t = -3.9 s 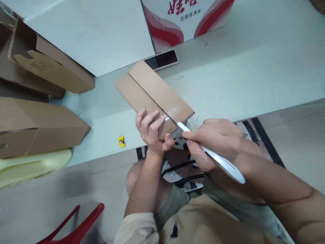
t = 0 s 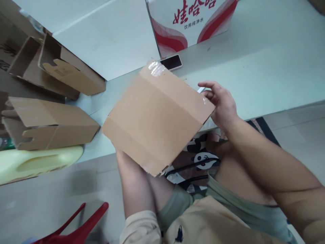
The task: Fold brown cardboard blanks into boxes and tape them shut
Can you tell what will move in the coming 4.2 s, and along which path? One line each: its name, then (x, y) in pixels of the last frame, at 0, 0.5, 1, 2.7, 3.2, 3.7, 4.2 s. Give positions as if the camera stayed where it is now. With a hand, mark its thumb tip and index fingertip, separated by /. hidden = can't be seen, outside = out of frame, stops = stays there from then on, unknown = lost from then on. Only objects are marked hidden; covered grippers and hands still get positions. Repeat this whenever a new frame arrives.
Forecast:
brown cardboard box: (157, 119) (177, 141) (162, 96) outside (219, 0) hidden hidden
brown cardboard box: (51, 124) (51, 124) (51, 124) (51, 124) (51, 124) (51, 124) (72, 105)
right hand: (211, 85)/(197, 86) (193, 100)/(190, 102) (217, 74)/(195, 86) (255, 51)/(255, 59) (207, 89)/(202, 85) (70, 129)/(49, 127) (85, 109)/(81, 106)

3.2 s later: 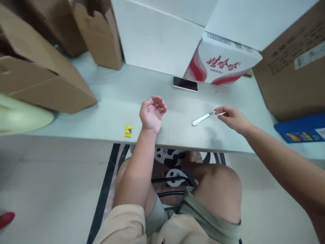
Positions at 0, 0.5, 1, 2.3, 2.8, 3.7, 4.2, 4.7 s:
brown cardboard box: (43, 71) (43, 71) (87, 64) (186, 115) (186, 114) (184, 114) (178, 119) (167, 103)
left hand: (149, 94)/(159, 100) (93, 100)/(107, 105) (73, 107)/(79, 113) (159, 113)/(163, 120) (141, 115)/(162, 114) (154, 109)/(166, 125) (171, 110)/(163, 99) (136, 98)/(137, 97)
right hand: (217, 117)/(214, 113) (91, 89)/(62, 72) (115, 78)/(112, 73) (225, 124)/(221, 109) (230, 121)/(219, 108) (216, 120)/(216, 108) (217, 119)/(206, 120) (203, 118)/(199, 114)

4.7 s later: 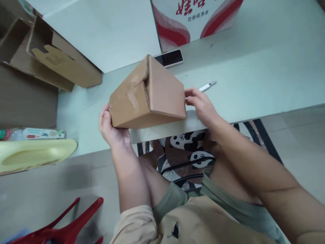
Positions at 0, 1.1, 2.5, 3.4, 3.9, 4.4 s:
brown cardboard box: (147, 95) (158, 91) (153, 95) (151, 95) (152, 95) (150, 93)
white utility knife: (206, 87) (206, 87) (253, 88) (182, 130) (194, 138) (220, 82)
left hand: (103, 110)/(107, 108) (145, 115)/(135, 98) (147, 122)/(151, 102) (148, 120)/(153, 103) (148, 121)/(151, 102) (143, 120)/(145, 102)
right hand: (187, 96)/(181, 93) (179, 107)/(168, 101) (231, 84)/(215, 90) (168, 139)/(168, 146) (177, 143)/(179, 153) (207, 86)/(207, 82)

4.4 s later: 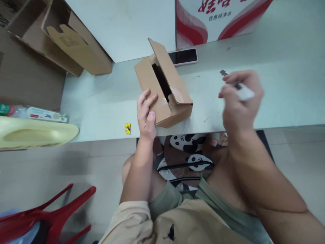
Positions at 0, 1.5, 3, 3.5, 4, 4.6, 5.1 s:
brown cardboard box: (164, 87) (169, 85) (157, 96) (182, 134) (158, 87) (264, 64) hidden
white utility knife: (238, 86) (208, 101) stops
left hand: (153, 114)/(157, 96) (141, 102)/(144, 102) unknown
right hand: (225, 88)/(226, 84) (185, 105)/(190, 94) (217, 82)/(213, 97) (205, 89)/(201, 99) (230, 71)/(204, 93) (298, 97)/(291, 111) unknown

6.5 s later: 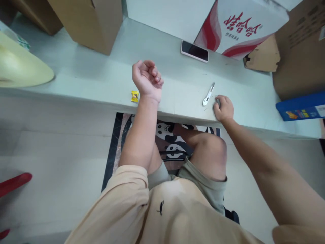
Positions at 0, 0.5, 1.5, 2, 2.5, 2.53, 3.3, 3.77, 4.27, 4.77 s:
brown cardboard box: (89, 24) (89, 24) (89, 24) (89, 24) (89, 24) (89, 24) (173, 55) (183, 73) (191, 84) (187, 83)
left hand: (132, 57)/(150, 63) (175, 92)/(173, 96) (176, 103)/(170, 104) (173, 102)/(168, 104) (154, 49)/(143, 37) (150, 36)/(135, 17) (172, 69)/(162, 63) (184, 81)/(178, 72) (193, 86)/(172, 98) (203, 87)/(177, 94)
right hand: (215, 105)/(213, 100) (214, 103)/(213, 98) (215, 102)/(214, 99) (215, 103)/(214, 99) (214, 103)/(212, 100) (214, 103)/(212, 100) (214, 104)/(212, 101) (214, 103)/(211, 101) (239, 91)/(242, 74) (232, 97)/(243, 74)

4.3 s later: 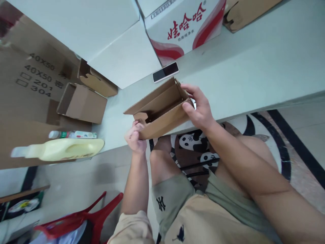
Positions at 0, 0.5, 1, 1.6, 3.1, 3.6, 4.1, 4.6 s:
brown cardboard box: (160, 110) (159, 110) (160, 109) (166, 112) (165, 107) (168, 107) (170, 105) (185, 98)
white utility knife: (194, 103) (194, 103) (194, 103) (194, 103) (194, 103) (194, 95) (199, 76) (203, 83)
left hand: (133, 131)/(139, 137) (136, 131)/(139, 134) (144, 122)/(137, 121) (157, 119)/(149, 115) (150, 114)/(145, 101) (166, 118)/(167, 110) (181, 125)/(175, 109) (210, 123)/(204, 104)
right hand: (181, 105)/(177, 88) (178, 114)/(173, 91) (187, 103)/(179, 91) (184, 108)/(182, 86) (178, 114)/(169, 108) (192, 110)/(191, 108) (196, 86)/(191, 76) unknown

